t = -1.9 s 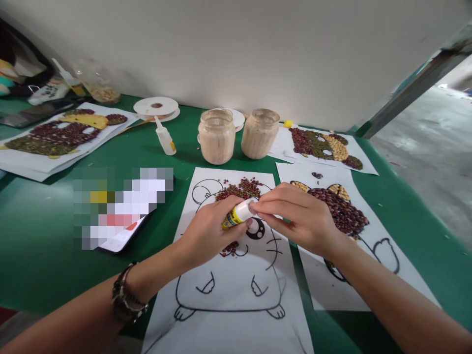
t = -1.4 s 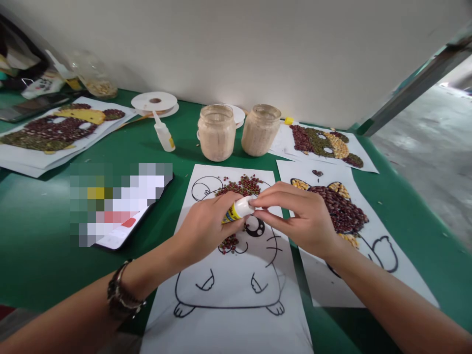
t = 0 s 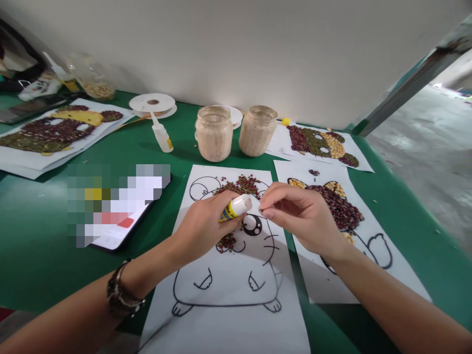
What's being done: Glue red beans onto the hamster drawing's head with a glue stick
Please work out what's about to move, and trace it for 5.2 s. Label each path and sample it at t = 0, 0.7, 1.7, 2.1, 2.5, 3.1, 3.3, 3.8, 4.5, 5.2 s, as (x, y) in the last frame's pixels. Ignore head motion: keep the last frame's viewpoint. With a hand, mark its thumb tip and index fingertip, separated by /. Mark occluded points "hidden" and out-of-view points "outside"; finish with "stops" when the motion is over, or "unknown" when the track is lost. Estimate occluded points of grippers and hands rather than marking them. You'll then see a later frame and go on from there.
yellow and white glue stick: (235, 208) (235, 211) (234, 211) (234, 211) (234, 211) (229, 202) (228, 200) (231, 204) (238, 215) (239, 216)
small bean: (260, 210) (360, 236) (355, 238) (356, 239) hidden hidden hidden hidden hidden hidden
left hand: (241, 213)/(238, 209) (244, 214)/(239, 210) (242, 215)/(237, 211) (242, 215)/(238, 211) (242, 215)/(237, 210) (236, 206)/(232, 200) (234, 204)/(231, 197) (235, 208)/(233, 200) (241, 220)/(239, 217) (235, 219)/(237, 211)
right hand: (261, 211)/(262, 211) (365, 241)/(363, 242) (360, 243)/(355, 243) (359, 244)/(354, 243) (372, 243)/(370, 246) (274, 219)/(297, 235) (247, 224)/(242, 228) (244, 224)/(243, 229) (263, 212)/(256, 216) (259, 216)/(257, 224)

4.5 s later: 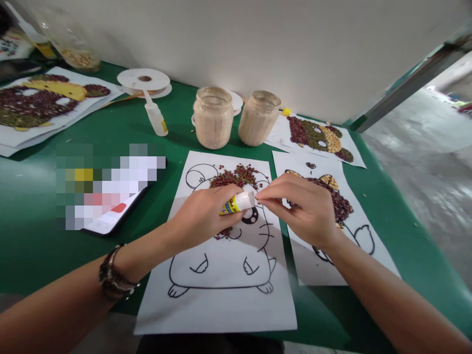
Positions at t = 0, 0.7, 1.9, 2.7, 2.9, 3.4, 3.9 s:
small bean: (256, 197) (251, 200) (353, 225) (346, 226) (347, 226) hidden hidden
left hand: (240, 208)/(238, 205) (234, 207)/(236, 200) (236, 206)/(234, 198) (236, 206)/(234, 199) (236, 206)/(233, 199) (240, 205)/(235, 198) (241, 203)/(235, 196)
right hand: (265, 200)/(257, 203) (259, 204)/(257, 212) (355, 228)/(352, 229) (352, 231)/(345, 233) (353, 230)/(346, 232) (362, 221)/(374, 231) (371, 218)/(372, 222)

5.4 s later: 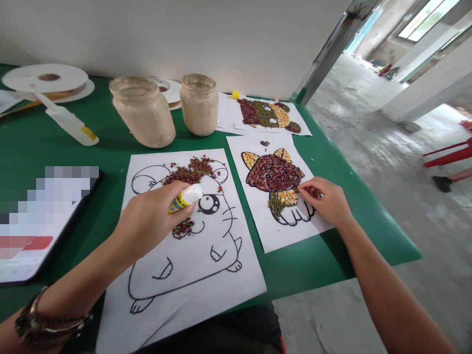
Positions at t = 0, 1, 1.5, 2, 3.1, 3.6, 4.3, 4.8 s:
yellow and white glue stick: (186, 198) (182, 194) (178, 189) stops
small bean: hidden hidden hidden (200, 191) (189, 193) (195, 188) hidden hidden
left hand: (192, 199)/(188, 193) (188, 196)/(184, 189) (181, 192)/(180, 184) (188, 194)/(187, 188) (195, 196)/(191, 203) stops
right hand: (300, 189)/(298, 193) (309, 169)/(307, 179) (199, 213)/(196, 214) (205, 196)/(203, 195) (199, 197)/(188, 202) (202, 191)/(197, 196) (207, 185)/(210, 189) (207, 182)/(211, 189)

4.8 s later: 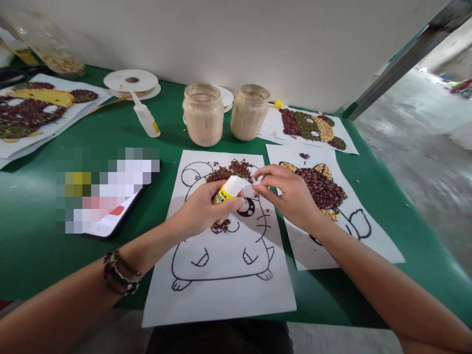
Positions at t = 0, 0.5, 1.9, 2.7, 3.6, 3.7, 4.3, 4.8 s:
yellow and white glue stick: (229, 191) (228, 191) (238, 209) (237, 208) (235, 204) stops
small bean: hidden (250, 187) (251, 200) (252, 203) (345, 193) (352, 202) (343, 211) (341, 210)
left hand: (244, 200)/(241, 202) (244, 199)/(240, 202) (252, 220)/(247, 222) (245, 215)/(236, 217) (246, 209)/(232, 213) stops
right hand: (255, 186)/(255, 194) (252, 190)/(257, 204) (260, 204)/(251, 208) (259, 207)/(253, 213) (350, 195)/(349, 193) (356, 205)/(353, 204) (345, 211)/(343, 214) (344, 212)/(340, 215)

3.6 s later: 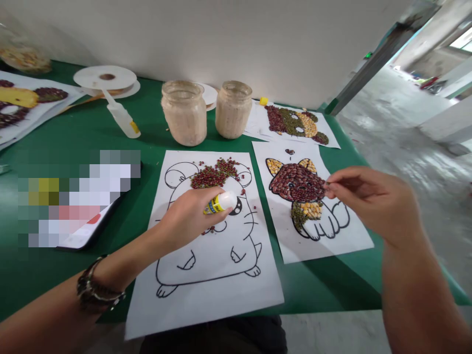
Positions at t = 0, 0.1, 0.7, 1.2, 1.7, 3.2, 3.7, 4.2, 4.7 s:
yellow and white glue stick: (221, 204) (220, 203) (221, 203) (220, 204) (220, 204) (216, 198) stops
small bean: (324, 186) (332, 194) (326, 203) (325, 203) hidden hidden hidden hidden hidden
left hand: (231, 207)/(218, 212) (232, 208)/(220, 210) (232, 208)/(220, 211) (231, 209)/(220, 211) (232, 208)/(220, 211) (229, 203)/(221, 202) (225, 202)/(218, 198) (228, 202)/(217, 198) (228, 201)/(216, 194)
right hand: (329, 188)/(328, 186) (336, 197)/(334, 196) (328, 203)/(326, 206) (327, 204)/(324, 208) (329, 203)/(326, 206) (363, 182)/(342, 196) (359, 127)/(340, 140) (319, 163)/(318, 159) (331, 154)/(321, 153)

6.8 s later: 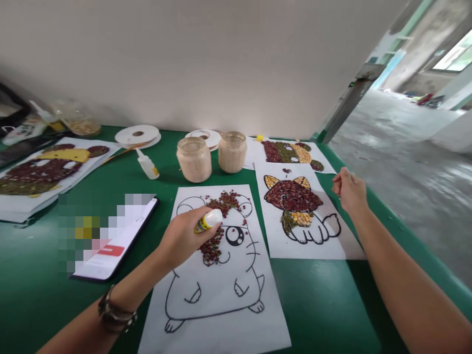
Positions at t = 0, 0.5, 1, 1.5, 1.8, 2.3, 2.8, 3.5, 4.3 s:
yellow and white glue stick: (209, 221) (215, 225) (222, 235) (224, 241) (225, 239) (223, 233) (219, 235) stops
small bean: hidden hidden (243, 221) (233, 232) (233, 232) (236, 235) (321, 215) (314, 214) (313, 214)
left hand: (217, 221)/(214, 218) (220, 226)/(219, 221) (224, 236)/(224, 237) (226, 246)/(221, 248) (221, 242)/(222, 244) (223, 234)/(222, 235) stops
right hand: (338, 165)/(334, 180) (244, 234)/(243, 233) (244, 224)/(241, 224) (240, 235)/(235, 238) (239, 235)/(235, 239) (238, 236)/(242, 243) (323, 215)/(322, 215) (315, 215)/(313, 216) (315, 217)/(314, 216)

